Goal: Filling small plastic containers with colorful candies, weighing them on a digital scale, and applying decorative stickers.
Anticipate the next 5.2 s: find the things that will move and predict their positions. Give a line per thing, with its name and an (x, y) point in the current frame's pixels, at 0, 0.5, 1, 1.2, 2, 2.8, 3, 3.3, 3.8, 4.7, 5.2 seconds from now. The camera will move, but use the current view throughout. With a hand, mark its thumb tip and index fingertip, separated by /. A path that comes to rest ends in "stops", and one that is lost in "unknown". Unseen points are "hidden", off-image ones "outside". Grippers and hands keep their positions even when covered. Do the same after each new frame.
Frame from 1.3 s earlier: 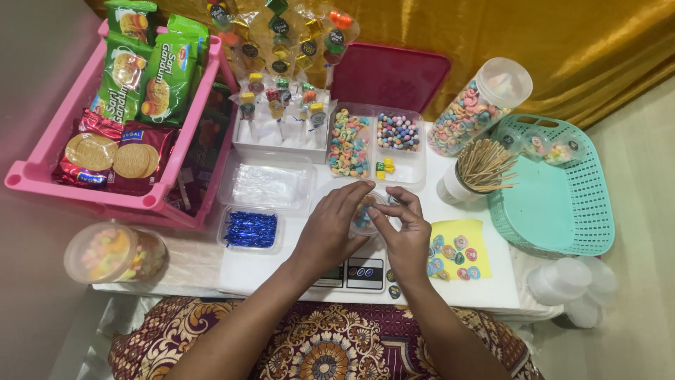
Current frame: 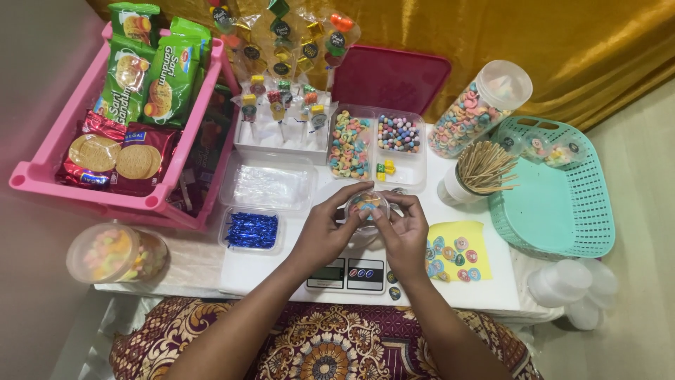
small clear lidded cup of colorful candies: (367, 209) (359, 212) (367, 212) (365, 213) (370, 216) (371, 214) (367, 214) (371, 215) (366, 218) (365, 220) (398, 202)
left hand: (364, 212)/(370, 184) (363, 205)/(364, 194) (364, 208)/(369, 197) (367, 209)/(368, 197) (370, 208)/(372, 197) (364, 218)/(370, 196) (365, 213)/(369, 195) (367, 217)/(373, 198) (363, 210)/(367, 198) (363, 214)/(367, 202) (368, 202)/(367, 181)
right hand: (376, 210)/(387, 200) (362, 219)/(379, 203) (368, 217)/(386, 205) (362, 221)/(383, 206) (374, 215)/(391, 206) (374, 213)/(391, 204) (366, 223)/(385, 205) (376, 216)/(391, 208) (362, 223)/(381, 206) (367, 223)/(383, 209) (376, 228)/(416, 174)

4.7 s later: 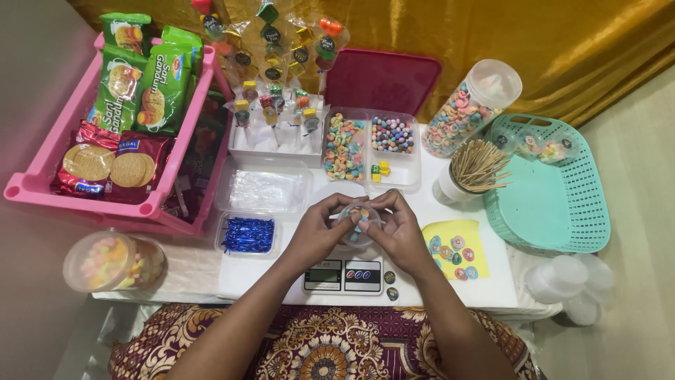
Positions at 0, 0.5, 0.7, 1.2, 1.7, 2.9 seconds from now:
small clear lidded cup of colorful candies: (359, 222) (390, 203) (532, 169) (522, 179) (506, 168) (506, 168)
left hand: (357, 215)/(362, 203) (361, 203)/(360, 183) (363, 211)/(366, 193) (373, 223)/(375, 201) (377, 221)/(379, 209) (369, 222)/(373, 210)
right hand: (362, 224)/(378, 210) (371, 229)/(408, 175) (500, 183)/(566, 154) (504, 188)/(542, 177) (518, 183)/(543, 167) (585, 184)/(593, 175)

